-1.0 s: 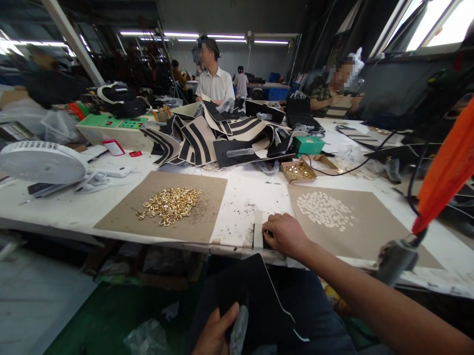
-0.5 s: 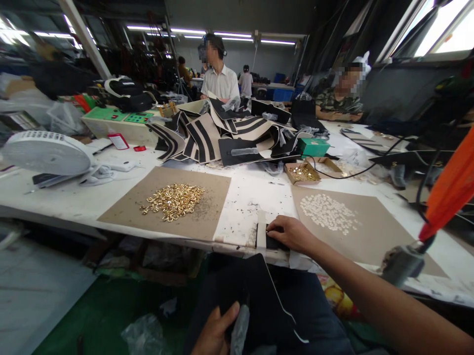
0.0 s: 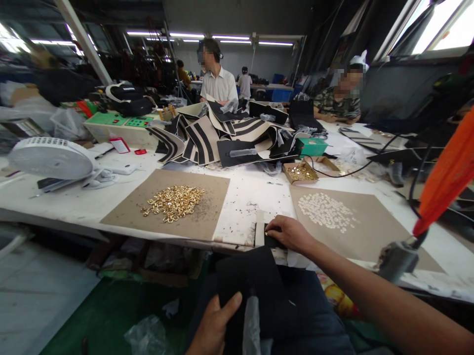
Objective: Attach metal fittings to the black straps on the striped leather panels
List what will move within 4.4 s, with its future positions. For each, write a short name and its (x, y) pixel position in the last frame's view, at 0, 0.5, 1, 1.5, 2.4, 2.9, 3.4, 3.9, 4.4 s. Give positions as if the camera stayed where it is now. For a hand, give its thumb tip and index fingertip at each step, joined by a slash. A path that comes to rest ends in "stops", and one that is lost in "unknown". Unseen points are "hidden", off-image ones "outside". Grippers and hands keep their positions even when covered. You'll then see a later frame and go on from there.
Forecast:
beige panel with black straps: (253, 296) (268, 294) (266, 298) (279, 317) (272, 270) (270, 263) (271, 263) (272, 266) (275, 266)
left hand: (240, 293)/(244, 284) (250, 276)/(254, 268) (287, 327)/(261, 274) (269, 276)/(262, 261) (264, 229)/(264, 221) (264, 229)/(262, 218) (263, 230)/(261, 217) (262, 230)/(250, 205) (271, 235)/(271, 226)
right hand: (270, 233)/(266, 232) (282, 249)/(276, 244) (264, 285)/(258, 278) (283, 279)/(273, 281) (274, 229)/(279, 234) (274, 231)/(278, 235) (275, 231)/(279, 235) (274, 230)/(277, 228) (275, 227)/(276, 225)

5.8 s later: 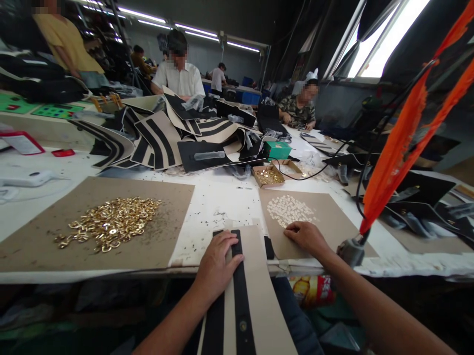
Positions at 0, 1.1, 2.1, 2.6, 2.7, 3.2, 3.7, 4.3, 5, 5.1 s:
beige panel with black straps: (243, 294) (243, 306) (244, 306) (243, 306) (245, 303) (245, 303) (245, 306) (241, 301) (240, 295) (240, 293)
gray electric screwdriver: (350, 253) (350, 253) (350, 253) (350, 253) (350, 253) (356, 257) (295, 216) (263, 205) (256, 208) (255, 207)
small metal washer: (285, 232) (246, 241) (236, 244) stops
right hand: (288, 231)/(287, 233) (251, 242)/(251, 248) (241, 245)/(241, 251) (252, 242)/(249, 242) (276, 249)/(274, 247) (336, 256)/(344, 254) (290, 224)/(283, 212) (238, 213)/(246, 220) (231, 221)/(239, 226) (230, 221)/(238, 226)

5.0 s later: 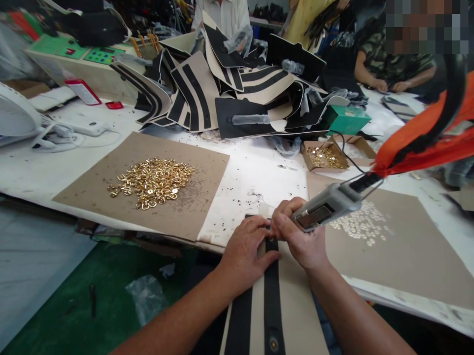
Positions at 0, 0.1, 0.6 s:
gray electric screwdriver: (323, 207) (320, 204) (286, 218)
right hand: (277, 215)/(286, 223) (275, 214)/(285, 222) (257, 233)/(267, 230)

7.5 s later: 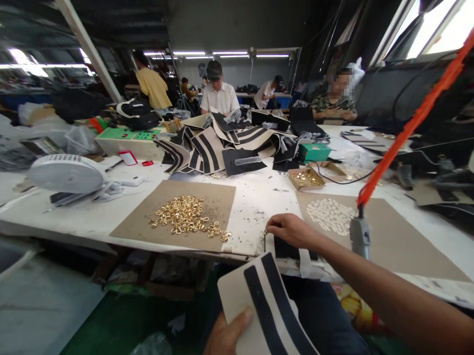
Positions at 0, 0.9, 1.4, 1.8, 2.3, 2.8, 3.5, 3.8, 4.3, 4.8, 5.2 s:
beige panel with black straps: (265, 314) (266, 304) (268, 306) (269, 303) (270, 302) (295, 319) (302, 307) (290, 288) (287, 283) stops
gold metal ring fitting: (266, 232) (279, 239) (278, 240) (278, 240) (277, 239) hidden hidden hidden hidden hidden hidden
left hand: (249, 304)/(250, 299) (251, 290)/(250, 287) (251, 292)/(251, 287) (253, 291)/(254, 289) (255, 289)/(253, 285) (271, 279)/(274, 274) (285, 255)/(281, 247) (279, 237)/(276, 232) (278, 235)/(277, 232) stops
right hand: (268, 230)/(267, 234) (282, 236)/(279, 236) (282, 242)/(278, 243) (281, 241)/(281, 245) (283, 241)/(279, 241) (292, 264)/(281, 263) (292, 258)/(293, 265) (287, 238)/(288, 244) (285, 238)/(287, 241) (286, 236)/(284, 236) (285, 237)/(286, 237)

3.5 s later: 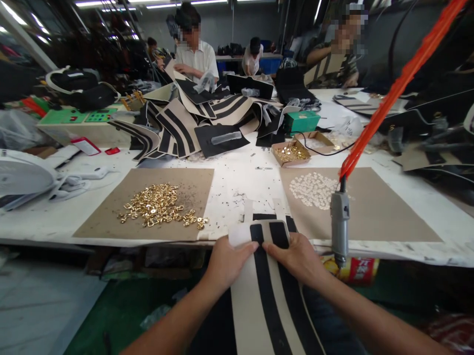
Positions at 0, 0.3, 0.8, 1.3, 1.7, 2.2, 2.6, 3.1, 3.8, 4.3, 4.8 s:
beige panel with black straps: (271, 294) (263, 273) (260, 268) (260, 263) (260, 265) (261, 265) (260, 267) (259, 268) (259, 270) (259, 272) (258, 277)
left hand: (257, 243)/(254, 233) (254, 222)/(252, 216) (253, 220)/(253, 217) (252, 218)/(252, 216) (252, 219)/(253, 217) (253, 227)/(252, 207) (257, 231)/(256, 220) (256, 232)/(254, 221) (256, 234)/(254, 222) stops
right hand: (263, 245)/(266, 251) (262, 223)/(265, 228) (262, 222)/(264, 224) (262, 220)/(261, 220) (262, 221)/(263, 220) (261, 220)/(264, 220) (262, 220)/(263, 220) (309, 207)/(306, 202) (307, 205)/(306, 203) (306, 211)/(303, 208) (304, 208)/(306, 212)

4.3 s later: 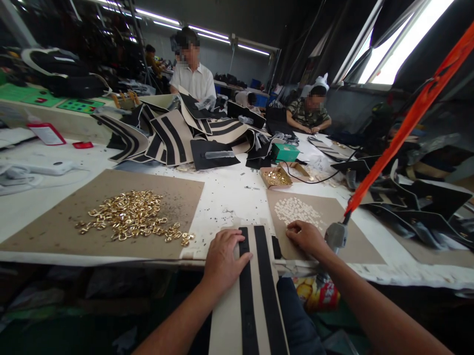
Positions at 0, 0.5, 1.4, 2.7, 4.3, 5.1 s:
beige panel with black straps: (248, 296) (247, 302) (247, 308) (247, 306) (247, 304) (256, 298)
gray electric screwdriver: (335, 239) (335, 239) (335, 239) (281, 202) hidden (352, 257)
left hand: (247, 254)/(245, 241) (248, 256)/(245, 242) (248, 259)/(244, 240) (250, 258)/(248, 240) (249, 256)/(247, 241) (219, 271)/(242, 260)
right hand: (291, 233)/(288, 230) (289, 230)/(290, 234) (248, 241)/(248, 246) (257, 209)/(261, 217) unknown

